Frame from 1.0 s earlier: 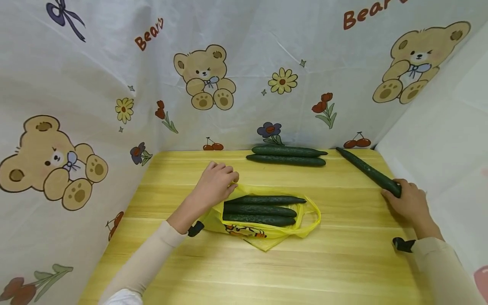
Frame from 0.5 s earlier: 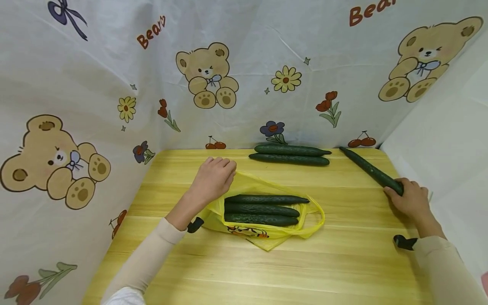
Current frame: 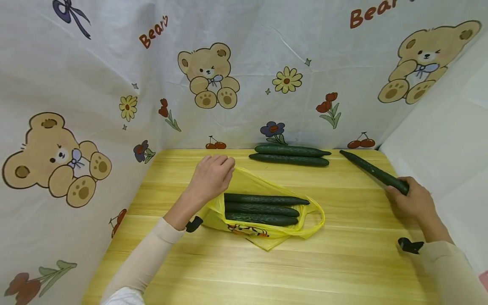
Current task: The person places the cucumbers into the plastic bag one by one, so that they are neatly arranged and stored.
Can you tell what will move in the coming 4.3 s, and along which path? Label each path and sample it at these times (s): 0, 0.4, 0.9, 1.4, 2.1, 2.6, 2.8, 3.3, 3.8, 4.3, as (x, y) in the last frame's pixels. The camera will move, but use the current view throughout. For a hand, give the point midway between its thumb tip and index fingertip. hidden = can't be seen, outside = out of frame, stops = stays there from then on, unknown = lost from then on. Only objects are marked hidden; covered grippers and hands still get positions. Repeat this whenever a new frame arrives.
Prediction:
dark green cucumber: (376, 172) (379, 172) (380, 170) (383, 168) (379, 168) (372, 171) (370, 171) (361, 175) (348, 180) (330, 184)
right hand: (401, 183) (405, 181) (406, 178) (408, 177) (404, 180) (399, 182) (397, 182) (389, 185) (374, 189) (359, 193)

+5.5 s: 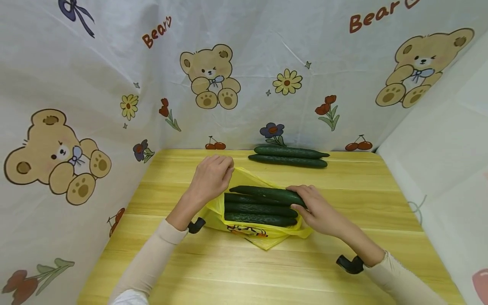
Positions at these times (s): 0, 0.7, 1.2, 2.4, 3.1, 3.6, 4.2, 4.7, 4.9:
dark green cucumber: (269, 194) (249, 193) (251, 192) (255, 189) stops
right hand: (292, 197) (268, 192) (277, 192) (307, 183) (317, 164) (313, 154) (310, 154) (310, 151) (309, 148)

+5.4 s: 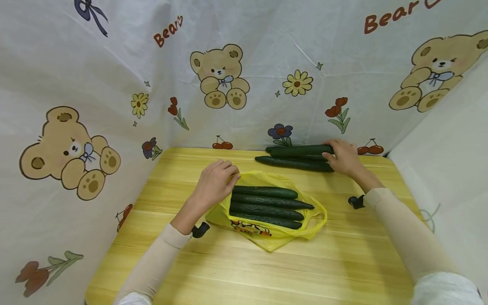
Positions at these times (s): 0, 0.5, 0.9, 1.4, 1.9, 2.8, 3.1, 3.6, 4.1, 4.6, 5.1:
dark green cucumber: (305, 150) (311, 152) (314, 156) (315, 164) (318, 171) (292, 184) (284, 185) (265, 188) (263, 190) (261, 193) (264, 196)
right hand: (326, 149) (335, 149) (341, 154) (344, 162) (349, 170) (320, 182) (310, 182) (291, 184) (281, 187) (279, 190) (282, 191)

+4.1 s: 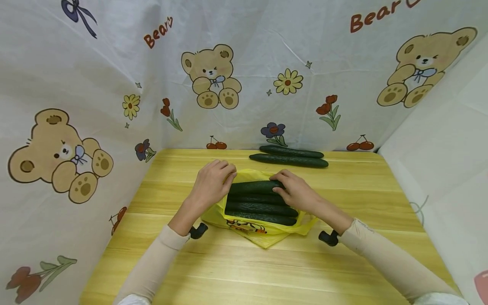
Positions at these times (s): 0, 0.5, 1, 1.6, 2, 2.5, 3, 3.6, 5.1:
left hand: (239, 175) (238, 176) (237, 176) (235, 179) (235, 185) (228, 186) stops
right hand: (275, 184) (273, 188) (276, 188) (297, 175) (315, 168) (317, 164) (317, 162) (313, 166) (316, 162)

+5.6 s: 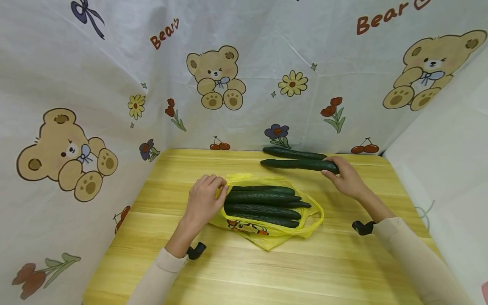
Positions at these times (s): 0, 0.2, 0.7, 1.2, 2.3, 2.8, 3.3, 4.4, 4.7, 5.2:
dark green cucumber: (300, 164) (302, 165) (310, 170) (317, 174) (307, 200) (276, 201) (257, 203) (258, 210) stops
left hand: (229, 188) (229, 188) (231, 190) (230, 190) (230, 190) (230, 191) (231, 190) (230, 189) (232, 188) (239, 184)
right hand: (327, 167) (330, 167) (339, 172) (350, 177) (335, 202) (307, 201) (284, 198) (284, 201) (293, 189) (312, 164)

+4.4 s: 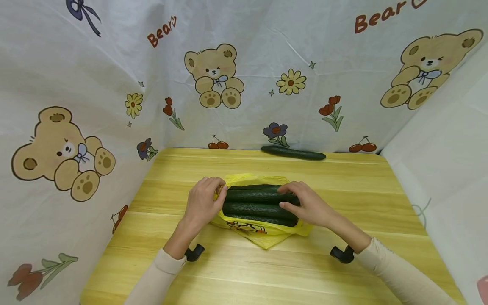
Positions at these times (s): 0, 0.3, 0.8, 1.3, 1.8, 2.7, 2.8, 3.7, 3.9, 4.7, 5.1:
dark green cucumber: (294, 153) (294, 153) (294, 153) (293, 153) (291, 157) (300, 153) (303, 154) (321, 157) (323, 159) (321, 174) (299, 184)
left hand: (229, 188) (231, 187) (238, 183) stops
right hand: (283, 199) (291, 187) (310, 163) (314, 157) (314, 161) (321, 156) (324, 156) (345, 157) (350, 159) (349, 175) (330, 185)

